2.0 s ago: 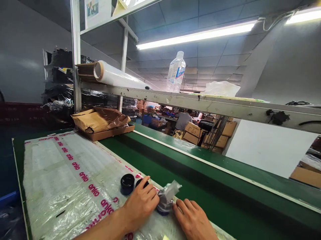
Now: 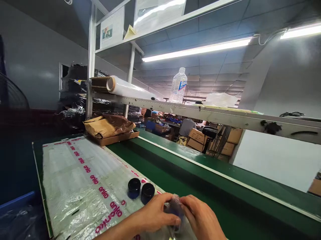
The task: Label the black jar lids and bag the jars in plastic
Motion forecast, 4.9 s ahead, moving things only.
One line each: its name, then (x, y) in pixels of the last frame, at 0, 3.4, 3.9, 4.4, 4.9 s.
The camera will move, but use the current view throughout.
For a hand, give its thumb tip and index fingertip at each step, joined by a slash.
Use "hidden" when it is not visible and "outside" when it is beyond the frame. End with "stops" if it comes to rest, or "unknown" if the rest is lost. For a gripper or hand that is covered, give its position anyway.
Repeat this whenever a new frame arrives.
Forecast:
blue jar with black lid: (174, 214) hidden hidden (104, 174) (104, 174)
small clear plastic bag: (175, 211) hidden hidden (104, 173) (104, 173)
small clear plastic bag: hidden hidden hidden (216, 223) (169, 195)

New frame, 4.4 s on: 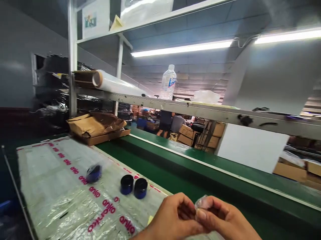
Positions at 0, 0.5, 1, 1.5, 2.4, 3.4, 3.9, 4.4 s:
blue jar with black lid: (140, 188) (140, 188) (140, 188) (140, 188) (140, 188) (149, 185) (150, 191) (147, 191)
small clear plastic bag: (202, 205) (161, 187) (145, 170) (144, 178) (148, 187) (150, 183) (152, 189) (149, 188)
left hand: (211, 234)/(196, 215) (153, 183)/(150, 186) (135, 173)/(138, 176) (134, 184)/(137, 186) (140, 199)/(139, 201) (141, 187)/(143, 189) (143, 181)/(143, 185) (145, 179)/(145, 181)
right hand: (197, 210)/(201, 218) (165, 175)/(169, 181) (150, 171)/(150, 174) (152, 183)/(150, 187) (162, 200)/(156, 196) (159, 183)/(159, 190) (166, 178)/(162, 178) (153, 193)/(150, 194)

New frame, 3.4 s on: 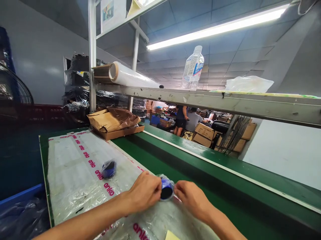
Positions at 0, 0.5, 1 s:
blue jar with black lid: (166, 190) (168, 199) (164, 199)
small clear plastic bag: (167, 187) (170, 196) (167, 194)
left hand: (157, 191)/(159, 193) (159, 185)/(159, 189) (162, 184)/(161, 186)
right hand: (178, 189)/(177, 198) (186, 185)/(181, 184) (171, 201)/(168, 202)

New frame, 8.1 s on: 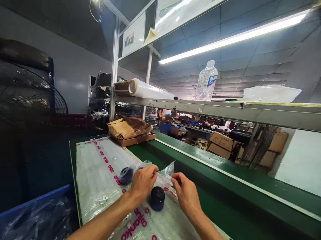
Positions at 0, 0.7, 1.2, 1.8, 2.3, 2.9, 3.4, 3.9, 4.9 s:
blue jar with black lid: (157, 198) (157, 198) (157, 198) (157, 198) (158, 198) (158, 195) (159, 195) (155, 205) (155, 206)
small clear plastic bag: (166, 174) (160, 181) (162, 187) (160, 190) (159, 195) (159, 194) (159, 193) (158, 202) (156, 204)
left hand: (154, 174)/(158, 173) (147, 184)/(151, 186) (145, 195)/(149, 197) (144, 196)/(149, 198) (146, 203)/(149, 204) (153, 206)/(155, 188) (157, 202)/(153, 203) (150, 185)/(148, 198) (145, 169)/(145, 166)
right hand: (173, 178)/(171, 182) (168, 190)/(165, 192) (170, 201)/(167, 202) (172, 207)/(164, 207) (172, 203)/(166, 207) (173, 204)/(164, 193) (168, 208)/(165, 199) (179, 189)/(173, 191) (162, 201)/(164, 182)

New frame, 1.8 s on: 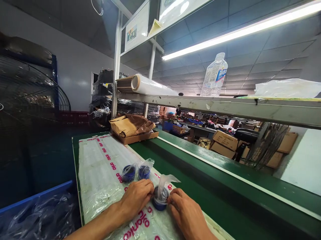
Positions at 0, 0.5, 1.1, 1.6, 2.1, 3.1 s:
blue jar with black lid: (160, 198) (161, 197) (161, 195) (162, 194) (158, 205) (158, 206)
small clear plastic bag: (163, 189) (162, 194) (162, 193) (162, 192) (161, 202) (159, 203)
left hand: (147, 195)/(151, 197) (148, 201)/(152, 203) (156, 205)/(158, 187) (160, 201)/(155, 202) (153, 184)/(150, 197) (147, 167)/(147, 164)
right hand: (175, 207)/(167, 207) (175, 203)/(169, 206) (176, 204)/(167, 192) (171, 207)/(168, 198) (183, 189)/(177, 191) (165, 201)/(167, 182)

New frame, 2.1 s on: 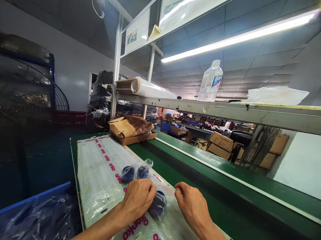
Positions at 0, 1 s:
left hand: (152, 184)/(150, 197) (147, 168)/(146, 165)
right hand: (181, 189)/(175, 191) (164, 200)/(166, 182)

